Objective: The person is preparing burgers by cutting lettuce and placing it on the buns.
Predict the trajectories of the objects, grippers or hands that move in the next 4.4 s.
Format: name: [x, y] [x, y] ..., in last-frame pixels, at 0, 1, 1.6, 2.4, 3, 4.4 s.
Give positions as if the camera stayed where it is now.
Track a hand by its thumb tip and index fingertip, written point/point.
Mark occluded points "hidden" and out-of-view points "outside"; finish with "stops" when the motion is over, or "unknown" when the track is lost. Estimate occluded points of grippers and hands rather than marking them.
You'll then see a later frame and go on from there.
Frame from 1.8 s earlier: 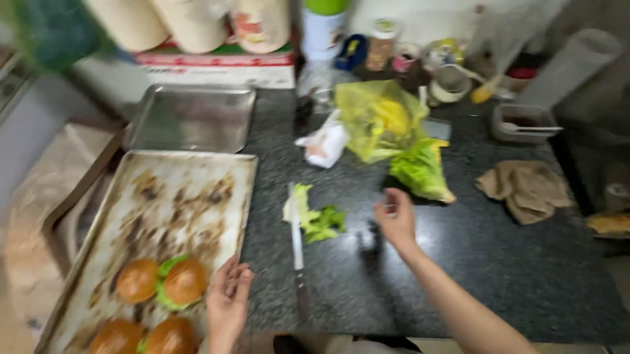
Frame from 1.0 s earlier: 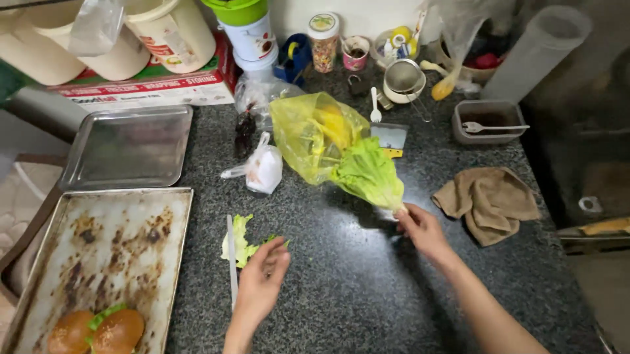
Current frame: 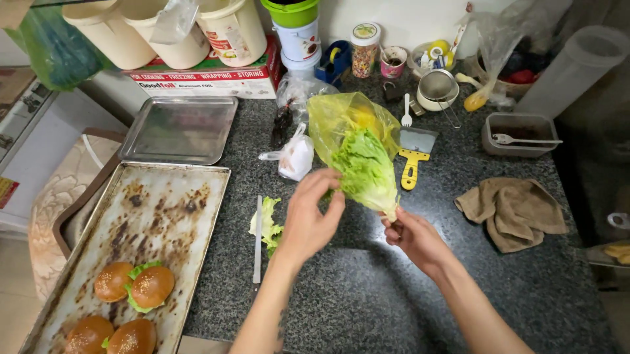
head of lettuce: [367, 174] [403, 179] [389, 196] stops
long knife with dark handle: [258, 251] [258, 251] [258, 251] [253, 274] [297, 305] [277, 303]
green lettuce leaf: hidden [321, 236] [332, 259] [306, 269] [303, 267] [321, 268]
left hand: [340, 194]/[344, 190] [322, 251]/[319, 241] [342, 293]/[335, 269] [237, 333]/[235, 327] outside outside/[255, 353]
right hand: [399, 207]/[388, 217] [411, 219]/[404, 223] [403, 239]/[411, 228] [316, 286]/[312, 272] [306, 284]/[310, 259] [326, 259]/[331, 239]

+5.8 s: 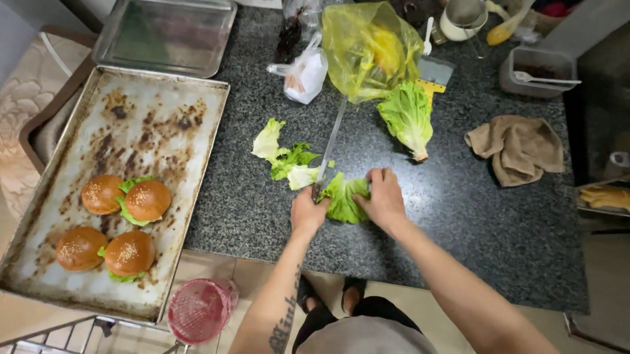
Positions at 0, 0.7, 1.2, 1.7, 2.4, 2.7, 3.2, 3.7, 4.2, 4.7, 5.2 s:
long knife with dark handle: [328, 152] [331, 155] [326, 210] [329, 245] [333, 244] [335, 237] [331, 249] [295, 224] [258, 200] [261, 196] [261, 196]
green lettuce leaf: [345, 198] [340, 200] [343, 200] [340, 200] [339, 202] [338, 200] [338, 202] [326, 204] [328, 196] [345, 182] [359, 173]
green lettuce leaf piece: hidden hidden hidden hidden hidden hidden hidden [364, 200] [382, 203] stops
left hand: [330, 199]/[321, 197] [327, 199]/[317, 196] [317, 256]/[309, 252] [318, 292]/[310, 291] [321, 288]/[313, 288] [322, 280]/[315, 280] [314, 304]/[306, 302] [271, 306]/[266, 302] [265, 232]/[251, 225] [343, 173]/[335, 169] [356, 152]/[339, 135]
right hand: [355, 199]/[366, 184] [346, 213]/[345, 186] [347, 215]/[346, 183] [345, 220]/[346, 182] [347, 223]/[345, 207] [347, 222]/[345, 207] [347, 223]/[345, 209] [358, 211]/[365, 206] [341, 188]/[346, 183] [347, 161]/[344, 142] [365, 152]/[361, 151]

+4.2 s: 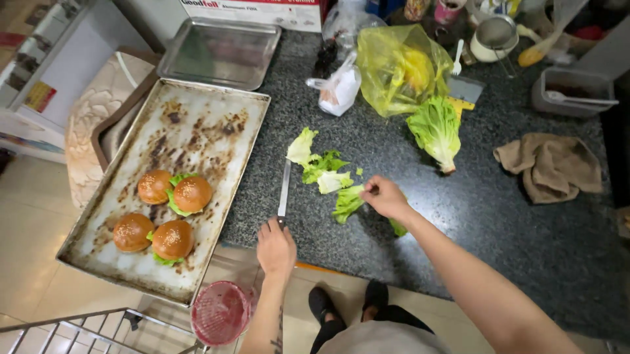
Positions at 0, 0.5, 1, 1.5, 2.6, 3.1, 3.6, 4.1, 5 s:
green lettuce leaf: [348, 202] [365, 184] [377, 174] [354, 173] [63, 299] [77, 253] [113, 213] [121, 201] [142, 197]
sesame burger bun: [133, 232] [133, 232] [133, 232] [133, 232] [125, 231] [111, 221] [152, 184] [168, 183] [161, 195]
left hand: [287, 229]/[275, 221] [363, 175]/[356, 172] [375, 155]/[361, 139] [356, 168]/[349, 167] [48, 293]/[44, 289] [62, 247]/[60, 246] [99, 206]/[97, 203] [120, 187]/[83, 173] [132, 226]/[97, 177]
right hand: [362, 195]/[367, 191] [368, 165]/[367, 148] [384, 156]/[381, 155] [362, 162]/[358, 151] [122, 239]/[137, 201] [110, 243]/[117, 198] [145, 210]/[160, 162] [167, 213]/[168, 156] [170, 202]/[169, 169]

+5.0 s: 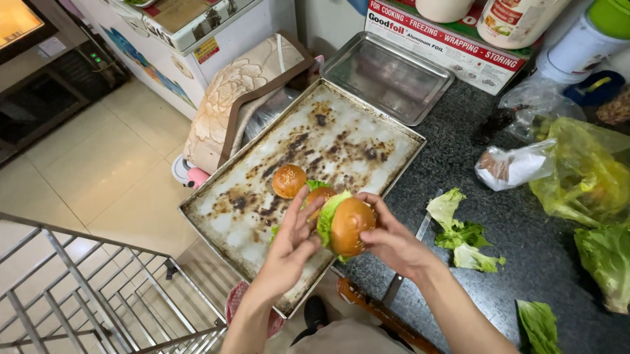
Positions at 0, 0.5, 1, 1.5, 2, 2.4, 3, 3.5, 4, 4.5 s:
green lettuce leaf: [330, 218] [317, 215] [296, 207] [236, 206] [238, 203] [244, 202] [244, 202] [244, 202] [244, 202] hidden
green lettuce leaf piece: [539, 327] [539, 327] [539, 327] [539, 327] [539, 327] [521, 319] [470, 235] [410, 211] [331, 203] [240, 207]
sesame burger bun: [351, 226] [331, 233] [312, 223] [251, 215] [249, 216] [258, 214] [258, 214] [258, 214] [258, 214] hidden
left hand: [316, 246]/[308, 186] [308, 220]/[309, 208] [278, 202]/[275, 191] [254, 205]/[230, 202] [244, 207]/[236, 192] [325, 187]/[310, 167] [465, 258]/[458, 231] [406, 220]/[398, 213] [337, 208]/[327, 195] [246, 205]/[242, 208]
right hand: [361, 239]/[354, 197] [336, 248]/[338, 194] [309, 228]/[321, 189] [328, 210]/[341, 189] [551, 291]/[561, 290] [519, 326]/[540, 335] [473, 242]/[488, 199] [426, 207]/[422, 210] [341, 200]/[340, 194] [283, 176]/[292, 167]

